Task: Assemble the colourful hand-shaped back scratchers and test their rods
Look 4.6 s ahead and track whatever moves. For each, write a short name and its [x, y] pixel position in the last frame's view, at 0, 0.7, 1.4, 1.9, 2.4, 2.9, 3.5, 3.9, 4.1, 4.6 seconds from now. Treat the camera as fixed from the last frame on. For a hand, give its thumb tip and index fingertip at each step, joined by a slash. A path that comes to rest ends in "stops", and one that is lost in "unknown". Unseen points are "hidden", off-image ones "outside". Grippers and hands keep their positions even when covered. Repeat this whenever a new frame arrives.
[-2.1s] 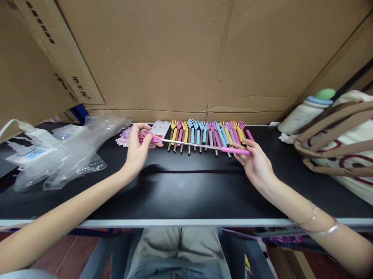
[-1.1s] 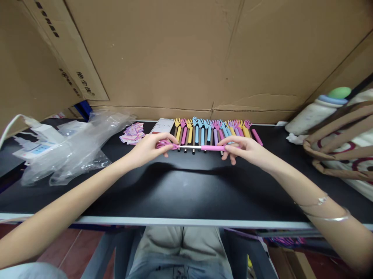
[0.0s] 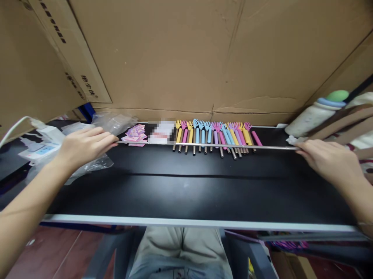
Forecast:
assembled pink back scratcher: [207, 145] [208, 140] [201, 152] [200, 153] [199, 162] stops
left hand: [117, 142]/[109, 144] [144, 135]/[141, 136] [191, 152]/[185, 151] [180, 156]/[179, 150] [176, 164]/[176, 158] [173, 165]/[174, 157] stops
right hand: [295, 151]/[295, 151] [271, 148]/[269, 146] [210, 154]/[211, 153] [220, 159]/[217, 155] [220, 164]/[219, 162] [222, 165]/[221, 162] [223, 166]/[222, 163] [227, 165]/[226, 163] stops

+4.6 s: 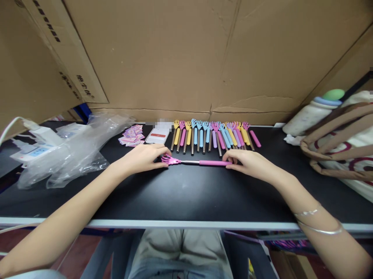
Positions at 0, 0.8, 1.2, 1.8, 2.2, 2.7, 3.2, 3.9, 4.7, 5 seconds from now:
assembled pink back scratcher: [196, 162] [197, 162] [197, 162] [201, 167] hidden [282, 123] [276, 140] [274, 141] [267, 133] [267, 133]
left hand: [169, 164]/[170, 157] [168, 165]/[169, 155] [168, 165]/[169, 155] [173, 170]/[175, 158] [170, 164]/[171, 158] stops
right hand: [228, 165]/[226, 163] [227, 166]/[227, 164] [228, 165]/[227, 163] [215, 170]/[213, 168] [243, 144]/[239, 140] [282, 129]/[288, 131] [272, 144]/[282, 143] [273, 142]/[279, 143] [261, 135]/[264, 135] [250, 141]/[252, 139]

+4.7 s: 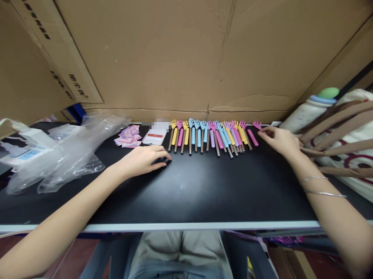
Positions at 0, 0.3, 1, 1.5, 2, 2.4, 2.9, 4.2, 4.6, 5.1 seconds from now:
metal rod with pink claw: [247, 136] [247, 136] [247, 136] [252, 135] [233, 138] [210, 142] [181, 170] [180, 169] [180, 169] [179, 165]
pink handle sleeve: [252, 137] [252, 137] [254, 138] [258, 138] [245, 140] [225, 144] [194, 163] [210, 147] [217, 137] [226, 132]
left hand: [165, 163]/[169, 160] [165, 163]/[169, 160] [165, 162]/[169, 159] [165, 161]/[169, 159] [166, 160]/[169, 159] [169, 155]/[173, 157] [180, 171]/[180, 167] [159, 125]/[160, 120] [187, 161]/[187, 148] [184, 166]/[182, 164]
right hand: [258, 133]/[261, 134] [248, 139]/[250, 138] [251, 143]/[256, 139] [255, 141]/[256, 137] unknown

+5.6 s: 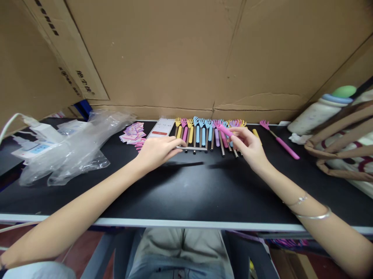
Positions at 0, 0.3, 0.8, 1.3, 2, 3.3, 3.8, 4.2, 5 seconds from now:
metal rod with pink claw: [175, 147] [174, 144] [176, 143] [176, 144] [177, 144] [177, 148] [179, 137] stops
pink handle sleeve: [226, 132] [225, 141] [224, 144] [224, 145] [223, 146] [223, 153] [236, 142] stops
left hand: [182, 149]/[182, 146] [179, 146]/[180, 141] [180, 145]/[181, 141] [180, 145]/[181, 141] [180, 145]/[180, 142] [182, 149]/[182, 145] [172, 139]/[167, 136] [171, 137]/[167, 137] [172, 139]/[171, 137]
right hand: [230, 137]/[226, 132] [225, 144]/[222, 140] [223, 147]/[219, 144] [223, 148]/[220, 144] [223, 149]/[219, 145] [221, 154]/[219, 156] [232, 146]/[230, 145] [231, 145]/[228, 146] [232, 146]/[229, 148]

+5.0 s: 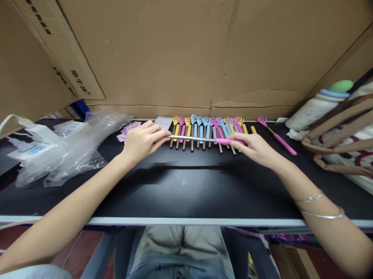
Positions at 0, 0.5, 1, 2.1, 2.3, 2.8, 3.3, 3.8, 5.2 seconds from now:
metal rod with pink claw: [178, 137] [179, 141] [181, 145] [173, 139] [173, 139] [174, 142] [171, 137] [173, 139] [177, 146]
pink handle sleeve: [232, 142] [228, 147] [228, 150] [221, 140] [221, 142] [222, 145] [221, 141] [219, 142] [219, 148]
left hand: [168, 137]/[168, 135] [170, 140]/[170, 137] [175, 146]/[173, 143] [166, 139]/[165, 137] [167, 139]/[166, 139] [169, 142]/[166, 139] [167, 137]/[164, 136] [167, 140]/[165, 138] [177, 146]/[173, 144]
right hand: [229, 143]/[226, 145] [230, 146]/[228, 155] [228, 146]/[233, 157] [229, 142]/[227, 145] [229, 142]/[229, 148] [229, 142]/[226, 153] [227, 143]/[226, 145] [225, 143]/[223, 146] [224, 140]/[222, 148]

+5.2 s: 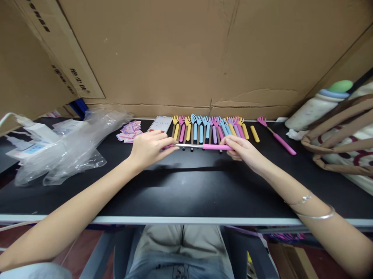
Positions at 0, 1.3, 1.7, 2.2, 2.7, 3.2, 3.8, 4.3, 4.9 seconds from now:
pink handle sleeve: [219, 147] [213, 146] [215, 146] [212, 146] [214, 146] [213, 147] [214, 150] [215, 148] [211, 148]
right hand: [224, 140]/[222, 147] [225, 141]/[229, 152] [225, 139]/[229, 151] [221, 149]/[220, 146] [224, 146]/[223, 147] [225, 144]/[226, 149] [225, 144]/[225, 151] [221, 148]/[219, 150] [221, 149]/[221, 151]

